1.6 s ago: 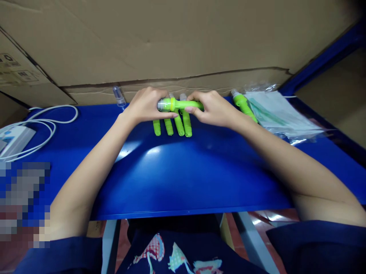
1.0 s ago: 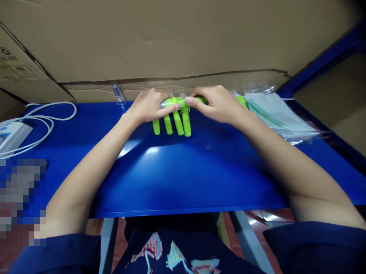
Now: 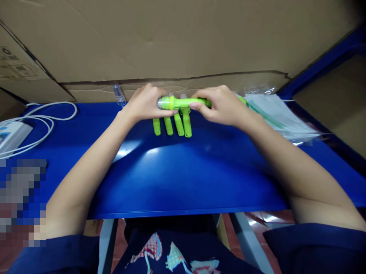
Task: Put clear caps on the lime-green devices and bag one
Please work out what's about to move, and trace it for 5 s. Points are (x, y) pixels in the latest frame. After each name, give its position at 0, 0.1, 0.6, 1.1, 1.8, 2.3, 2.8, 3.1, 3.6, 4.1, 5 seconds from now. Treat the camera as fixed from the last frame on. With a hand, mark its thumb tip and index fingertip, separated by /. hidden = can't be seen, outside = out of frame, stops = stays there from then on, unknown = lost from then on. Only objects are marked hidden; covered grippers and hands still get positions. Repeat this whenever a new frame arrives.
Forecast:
lime-green device with clear cap: (183, 103) (185, 105) (190, 108) (188, 102) (181, 107) (199, 100) (206, 107) (204, 114) (193, 116) stops
lime-green device: (243, 102) (243, 102) (243, 102) (243, 102) (243, 102) (243, 102) (243, 102) (243, 102) (243, 102) (243, 102) (248, 112)
lime-green device with clear cap: (156, 121) (156, 121) (156, 121) (156, 121) (156, 121) (156, 121) (156, 121) (156, 121) (156, 121) (153, 118) (149, 117)
left hand: (174, 112)/(164, 108) (176, 113)/(166, 108) (183, 109)/(170, 110) (182, 102)/(169, 111) (181, 97)/(172, 104) (169, 99)/(171, 90) (166, 104)/(168, 100) (166, 106)/(167, 102) (161, 103)/(160, 100) (158, 108)/(156, 105) (149, 96)/(137, 79)
right hand: (191, 104)/(190, 104) (190, 105)/(194, 112) (188, 102)/(196, 117) (185, 105)/(188, 100) (184, 113)/(181, 102) (199, 107)/(202, 103) (204, 113)/(207, 107) (201, 116)/(205, 111) (196, 115)/(199, 115) (192, 117)/(195, 114) (211, 104)/(220, 98)

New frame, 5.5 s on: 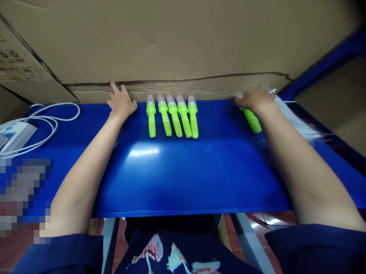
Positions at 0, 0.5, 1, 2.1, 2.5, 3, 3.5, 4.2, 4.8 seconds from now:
lime-green device: (250, 116) (245, 118) (232, 114) (198, 116) (202, 116) (199, 118) (205, 118) (190, 110) (185, 96)
clear plastic cap: hidden hidden hidden (169, 98) (175, 102) (175, 101) (177, 102) (164, 92) (158, 85)
left hand: (146, 99)/(128, 85) (144, 97)/(123, 85) (138, 98)/(121, 83) (184, 104)/(177, 98) (185, 114)/(181, 102) (187, 120)/(184, 102) (190, 120)/(186, 101) (187, 96)/(170, 93) (181, 78)/(166, 87)
right hand: (234, 99)/(244, 97) (230, 109)/(239, 108) (219, 106)/(221, 104) (184, 116)/(181, 102) (181, 124)/(183, 85) (186, 106)/(183, 90) (187, 91)/(183, 105) (183, 104)/(185, 115) (192, 85)/(196, 109)

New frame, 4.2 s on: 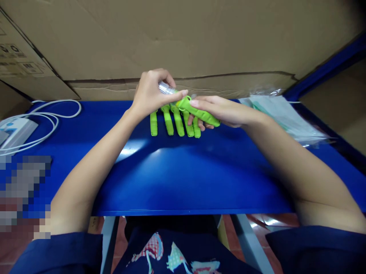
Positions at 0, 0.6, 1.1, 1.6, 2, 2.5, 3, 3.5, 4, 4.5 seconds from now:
lime-green device: (194, 109) (189, 94) (193, 95) (193, 94) (190, 97) (189, 101) (187, 91) (187, 100) (189, 107) (183, 96)
clear plastic cap: (168, 90) (161, 83) (166, 84) (168, 88) (166, 91) (167, 92) (165, 86) (166, 96) (164, 94) (162, 89)
left hand: (190, 94)/(173, 91) (185, 75)/(169, 84) (191, 86)/(174, 84) (182, 98)/(168, 87) (185, 88)/(160, 96) (187, 87)/(159, 100) (181, 75)/(156, 95) (177, 75)/(156, 95) (181, 73)/(156, 95) (171, 69)/(152, 90)
right hand: (186, 102)/(187, 114) (197, 83)/(200, 108) (195, 91)/(203, 106) (204, 76)/(202, 98) (187, 108)/(197, 106) (193, 103)/(198, 116) (191, 100)/(196, 96) (186, 106)/(197, 101) (187, 104)/(194, 123) (181, 107)/(194, 101)

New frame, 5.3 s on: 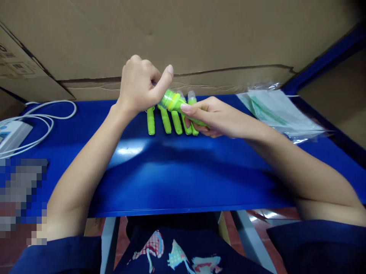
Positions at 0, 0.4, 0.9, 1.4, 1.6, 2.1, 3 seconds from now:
lime-green device: (182, 107) (183, 110) (181, 116) (189, 131) (181, 129) (190, 97) (206, 97)
clear plastic cap: (159, 92) (156, 91) (159, 95) (176, 104) (170, 103) (183, 68) (206, 73)
left hand: (177, 65)/(148, 92) (180, 71)/(148, 94) (181, 74)/(152, 96) (193, 93)/(160, 105) (188, 87)/(161, 102) (169, 78)/(172, 65) (168, 85)/(173, 80)
right hand: (178, 105)/(190, 126) (177, 102)/(185, 130) (177, 108)/(182, 136) (177, 138)/(197, 162) (175, 125)/(185, 158) (192, 89)/(180, 108) (200, 94)/(201, 100)

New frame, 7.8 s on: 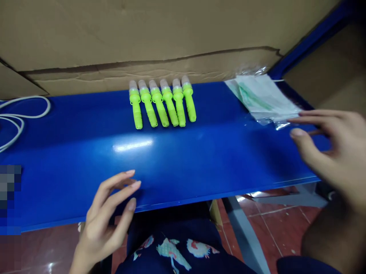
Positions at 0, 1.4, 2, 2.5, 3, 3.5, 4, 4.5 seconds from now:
lime-green device with clear cap: (136, 104) (136, 104) (135, 108) (142, 127) (147, 130) (168, 104) (167, 110) (149, 119)
clear plastic bag with white insert: (261, 96) (123, 76) (103, 125) (104, 128) (104, 131) (107, 123) (101, 121) (96, 126)
left hand: (129, 197)/(138, 184) (147, 192)/(152, 182) (136, 194)/(144, 186) (95, 167)/(104, 159) (115, 158)/(122, 147) (136, 138)/(137, 130) (132, 126)/(132, 127) (128, 146)/(130, 119)
right hand: (295, 125)/(284, 115) (144, 92)/(143, 97) (136, 114)/(129, 108) (138, 126)/(133, 121) (131, 129)/(133, 121) (155, 80)/(160, 82) (161, 106)/(165, 88) (155, 127)/(154, 110)

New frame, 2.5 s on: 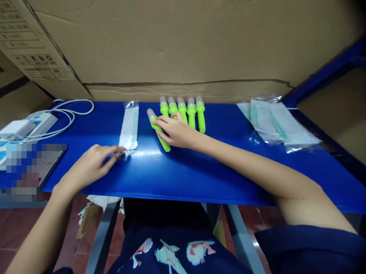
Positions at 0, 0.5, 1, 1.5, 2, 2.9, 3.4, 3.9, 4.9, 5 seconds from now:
lime-green device with clear cap: (159, 130) (162, 134) (184, 115) (182, 119) (167, 124) (186, 103) (178, 108) (175, 111) stops
clear plastic bag with white insert: (129, 127) (129, 129) (131, 124) (127, 122) (123, 125) (140, 108) (141, 111) (148, 115) stops
left hand: (120, 153)/(126, 150) (135, 149)/(141, 143) (153, 138)/(155, 133) (152, 128)/(151, 130) (145, 143)/(150, 123) (166, 106)/(170, 100) (167, 110)/(171, 105) (169, 113)/(174, 108) (172, 116)/(176, 109) (172, 116)/(176, 109)
right hand: (157, 129)/(153, 125) (150, 131)/(152, 125) (176, 96)/(179, 97) (178, 115)/(183, 102) (171, 129)/(172, 118) (205, 102)/(203, 98) (191, 118)/(199, 104) (192, 115)/(191, 108) stops

